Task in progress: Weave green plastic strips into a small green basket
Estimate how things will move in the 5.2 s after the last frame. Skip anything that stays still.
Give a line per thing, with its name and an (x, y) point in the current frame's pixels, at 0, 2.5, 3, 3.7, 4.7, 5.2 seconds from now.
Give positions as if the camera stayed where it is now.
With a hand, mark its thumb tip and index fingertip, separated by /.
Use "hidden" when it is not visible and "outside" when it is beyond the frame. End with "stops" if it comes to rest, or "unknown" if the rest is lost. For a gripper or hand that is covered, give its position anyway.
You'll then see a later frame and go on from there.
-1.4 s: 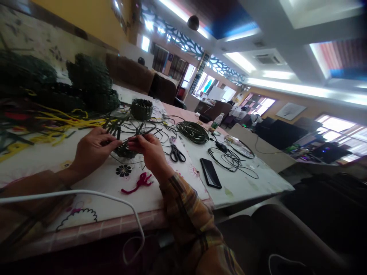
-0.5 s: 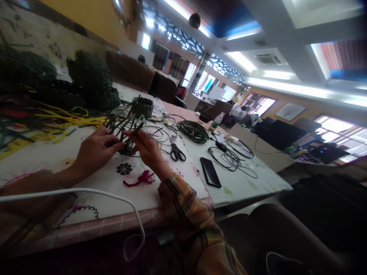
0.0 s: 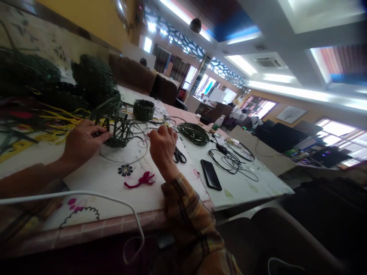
long green plastic strip: (129, 160) (115, 188) (122, 201) (126, 199) (127, 194) (113, 207)
left hand: (113, 133)/(109, 135) (109, 128)/(100, 134) (117, 138)/(114, 140) (113, 135)/(111, 138) (124, 143)/(120, 134) (118, 140)/(104, 123)
right hand: (148, 134)/(148, 136) (129, 127)/(129, 128) (129, 140)/(127, 144) (114, 152)/(122, 143) (126, 143)/(129, 141) (131, 136)/(134, 139)

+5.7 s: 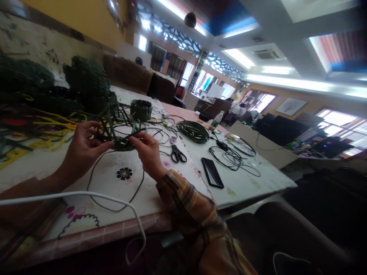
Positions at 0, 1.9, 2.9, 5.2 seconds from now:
partly woven green basket: (120, 137) (120, 147) (122, 146) (107, 133)
long green plastic strip: (114, 210) (129, 208) (113, 214) (130, 150)
left hand: (114, 144)/(100, 126) (118, 149)/(117, 147) (124, 154)/(117, 150) (100, 131)/(99, 131)
right hand: (130, 136)/(131, 137) (126, 145)/(122, 141) (126, 143)/(129, 144) (136, 153)/(136, 157)

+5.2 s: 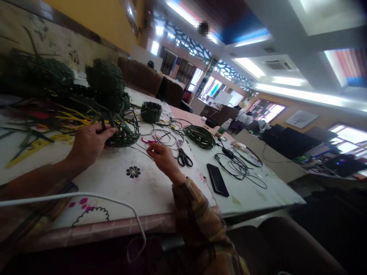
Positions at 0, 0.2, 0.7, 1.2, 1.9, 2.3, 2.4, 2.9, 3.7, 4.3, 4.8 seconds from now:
partly woven green basket: (122, 132) (121, 135) (127, 142) (123, 142) (126, 146) (125, 147) (125, 147) (126, 147) stops
left hand: (116, 130)/(114, 129) (118, 132)/(116, 133) (127, 138)/(126, 140) (124, 136)/(125, 141) (132, 147)/(129, 145) (131, 147)/(128, 148) (131, 146)/(128, 147) (129, 143)/(127, 145) (133, 149)/(130, 149) (134, 151)/(128, 147) (132, 149)/(127, 147)
right hand: (146, 153)/(146, 157) (149, 151)/(146, 152) (127, 155)/(127, 141) (132, 157)/(123, 147) (135, 151)/(137, 142) (133, 152)/(137, 142) (131, 154)/(136, 143) (131, 154)/(138, 157) (135, 151)/(139, 153) (140, 146)/(143, 157) (137, 148)/(141, 145)

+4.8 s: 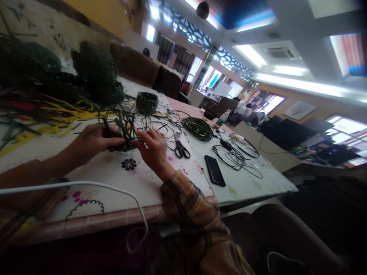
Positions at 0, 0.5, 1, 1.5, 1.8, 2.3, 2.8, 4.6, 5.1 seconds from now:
partly woven green basket: (122, 138) (123, 142) (122, 142) (121, 133) (121, 131) (128, 140) stops
long green plastic strip: hidden hidden hidden (151, 163) (146, 169) (143, 186) (124, 214) hidden (143, 195)
left hand: (126, 140)/(120, 138) (124, 137)/(121, 139) (126, 140)/(123, 140) (121, 134)/(115, 131) (118, 132)/(113, 132) (127, 144)/(120, 139) (127, 147)/(123, 143) (130, 144)/(128, 141) (132, 146)/(131, 142)
right hand: (131, 139)/(135, 137) (129, 138)/(136, 147) (130, 137)/(137, 147) (157, 125)/(160, 130) (163, 124)/(161, 129) (138, 140)/(136, 140) (130, 149)/(132, 146) unknown

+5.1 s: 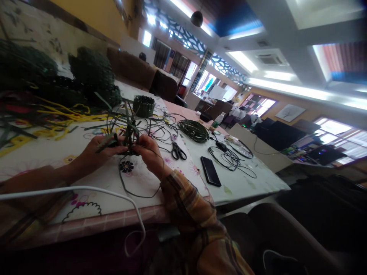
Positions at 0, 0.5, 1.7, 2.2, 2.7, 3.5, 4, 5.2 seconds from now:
long green plastic strip: (140, 196) hidden (88, 175) (89, 174) (101, 181) (100, 178) (100, 176) (67, 156)
left hand: (129, 148)/(128, 145) (128, 145)/(126, 142) (125, 145)/(127, 143) (123, 141)/(124, 140) (122, 144)/(122, 144) (129, 148)/(126, 145) (126, 142)/(121, 143) (127, 139)/(124, 144)

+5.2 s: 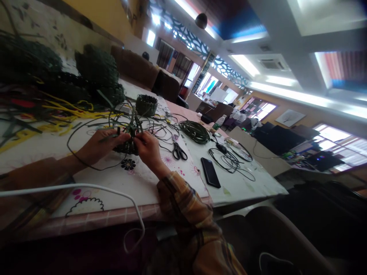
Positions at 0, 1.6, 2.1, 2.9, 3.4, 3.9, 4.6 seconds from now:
partly woven green basket: (127, 142) (123, 140) (123, 136) (126, 139) (125, 138) (121, 135) (115, 129)
long green plastic strip: (72, 151) (72, 148) (75, 141) (90, 123) (88, 128) (92, 122) (123, 87)
left hand: (131, 137)/(127, 142) (125, 133)/(122, 139) (124, 133)/(117, 141) (130, 133)/(124, 138) (128, 132)/(123, 137) (129, 137)/(124, 144) (118, 125)/(112, 134)
right hand: (134, 138)/(136, 142) (123, 142)/(126, 145) (123, 137)/(126, 143) (146, 129)/(142, 122) (132, 136)/(126, 135) (129, 141)/(128, 143) (130, 139)/(129, 144)

